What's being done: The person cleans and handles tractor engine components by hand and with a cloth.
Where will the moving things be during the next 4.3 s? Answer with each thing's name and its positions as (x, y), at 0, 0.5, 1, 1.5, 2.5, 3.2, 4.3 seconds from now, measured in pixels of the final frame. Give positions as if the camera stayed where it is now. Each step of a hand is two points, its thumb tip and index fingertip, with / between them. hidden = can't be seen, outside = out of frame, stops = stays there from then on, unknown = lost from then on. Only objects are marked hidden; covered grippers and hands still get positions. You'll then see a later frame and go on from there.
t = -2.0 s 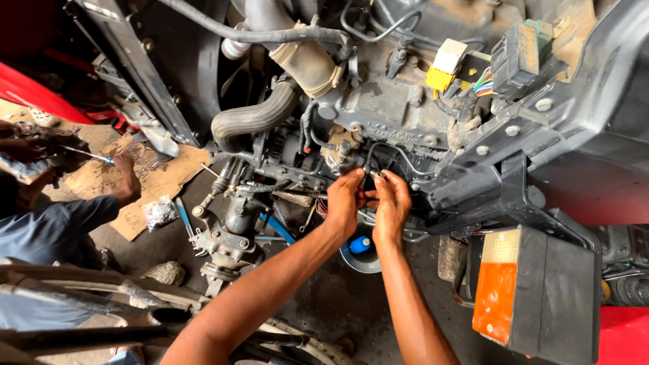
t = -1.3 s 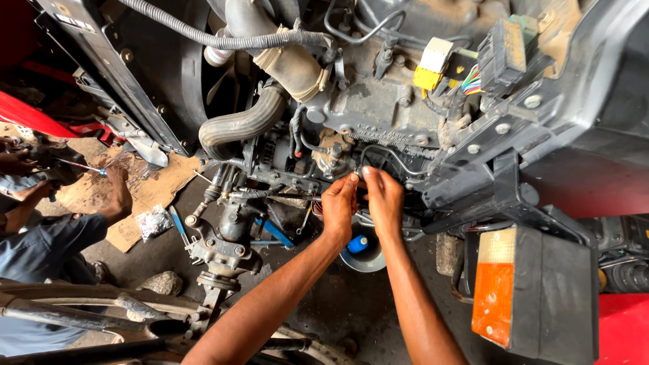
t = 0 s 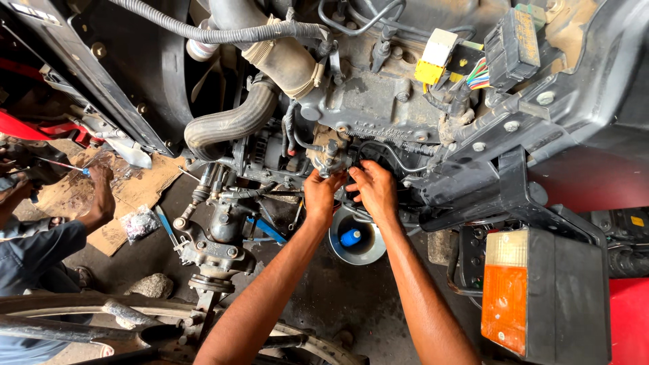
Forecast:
left hand: (339, 173)/(338, 166) (338, 172)/(339, 167) (339, 172)/(346, 170) (347, 173)/(350, 169) (345, 178)/(348, 175) (348, 173)/(350, 175) (347, 171)/(351, 168)

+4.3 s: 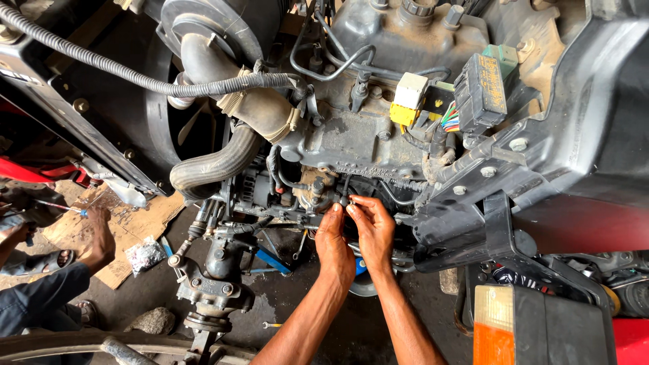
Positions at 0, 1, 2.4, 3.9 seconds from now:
left hand: (336, 210)/(341, 206) (338, 206)/(346, 204) (340, 205)/(342, 205) (332, 193)/(341, 185)
right hand: (352, 208)/(353, 198) (353, 203)/(354, 194) (352, 192)/(346, 206) (355, 185)/(352, 207)

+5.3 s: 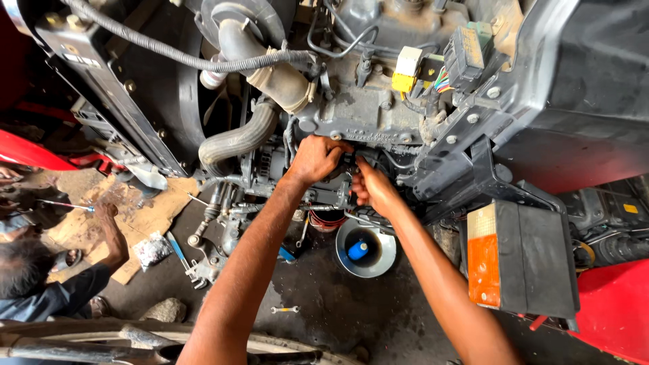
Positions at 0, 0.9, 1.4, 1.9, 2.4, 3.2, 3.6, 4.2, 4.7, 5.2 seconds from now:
long silver ring spanner: hidden hidden hidden hidden hidden (597, 245) outside (581, 329) (396, 290) (372, 216)
dark bluish cloth: hidden hidden hidden hidden hidden hidden (596, 264) (449, 362) outside hidden
left hand: (339, 148)/(349, 149) (349, 150)/(357, 150) (351, 153)/(362, 152) (350, 147)/(359, 145) (372, 202)/(375, 192) (543, 247)/(543, 241) (610, 244)/(588, 256) (487, 352)/(479, 345) (338, 172)/(340, 159) (342, 173)/(361, 149)
right hand: (359, 158)/(357, 179) (363, 160)/(357, 179) (366, 167)/(362, 174) (363, 160)/(356, 182) (503, 339)/(484, 334) (575, 248)/(565, 252) (613, 268)/(605, 265) (576, 351)/(564, 331) (388, 270)/(387, 272) (366, 201)/(373, 201)

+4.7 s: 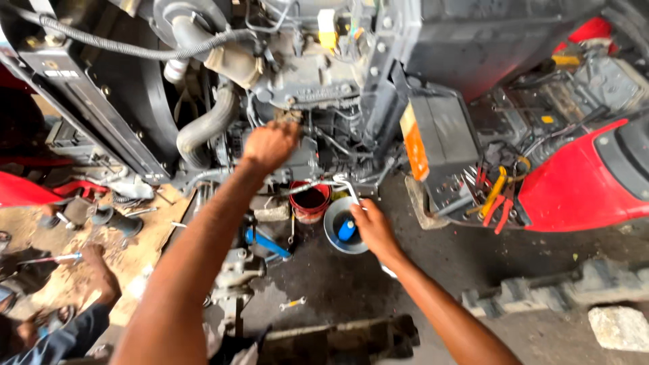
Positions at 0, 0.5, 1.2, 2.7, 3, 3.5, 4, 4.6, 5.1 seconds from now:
long silver ring spanner: (365, 223) (333, 175) (336, 185) (343, 183) (342, 184) (330, 179) (329, 181) stops
left hand: (291, 140)/(290, 129) (296, 142)/(306, 118) (298, 138)/(304, 116) (300, 139)/(306, 115) (299, 142)/(304, 114) (297, 143)/(304, 116) (298, 142)/(303, 114) (301, 136)/(308, 117) (304, 135)/(307, 113)
right hand: (354, 207)/(355, 211) (325, 164)/(331, 163) (327, 163)/(329, 164) (327, 166)/(332, 167) (331, 165)/(330, 164) (320, 165)/(327, 164) (318, 165)/(324, 165) (325, 176)/(327, 167) (325, 175)/(330, 169)

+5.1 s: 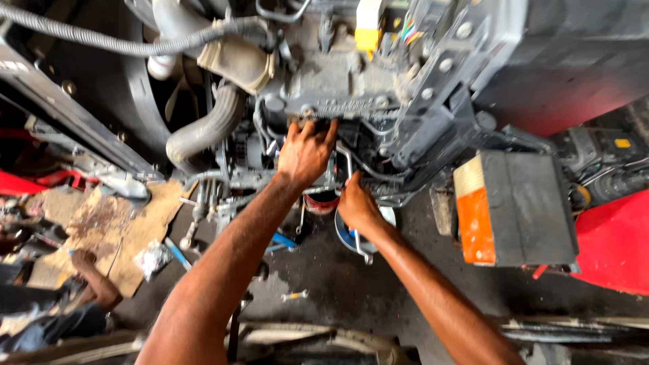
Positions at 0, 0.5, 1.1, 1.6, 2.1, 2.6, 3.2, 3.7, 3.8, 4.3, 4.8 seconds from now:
long silver ring spanner: (354, 205) (354, 205) (365, 211) (554, 253) hidden hidden hidden hidden hidden hidden hidden
grey rag: hidden hidden hidden hidden (551, 172) (604, 136) (553, 243) (442, 186) (432, 183) (423, 180) (431, 213)
left hand: (326, 146)/(332, 120) (321, 144)/(332, 116) (324, 156)/(339, 118) (334, 184)/(360, 153) (439, 261)/(456, 246) (462, 243)/(478, 235) (438, 283)/(451, 269) (405, 239)/(407, 231) (408, 235)/(407, 228) (413, 207)/(418, 188) (407, 196)/(412, 188)
right hand: (346, 193)/(352, 185) (344, 189)/(354, 182) (359, 200)/(367, 188) (564, 233)/(556, 239) (548, 177)/(556, 183) (620, 132)/(633, 131) (606, 230)/(592, 216) (431, 186)/(444, 173) (431, 192)/(431, 181) (437, 161)/(431, 162) (452, 202)/(442, 192)

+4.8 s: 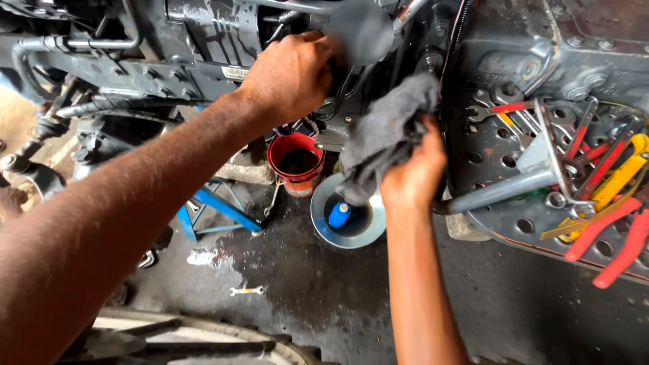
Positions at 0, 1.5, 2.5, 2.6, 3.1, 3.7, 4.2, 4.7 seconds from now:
grey rag: (387, 134) hidden hidden hidden hidden (382, 20) outside hidden
left hand: (324, 72)/(335, 57) (317, 63)/(315, 46) (313, 62)/(314, 37) (307, 67)/(307, 39) (311, 74)/(312, 41) (335, 74)/(342, 55) (335, 91)/(351, 56) (295, 107)/(304, 79)
right hand: (429, 110)/(417, 94) outside outside outside outside outside outside unknown

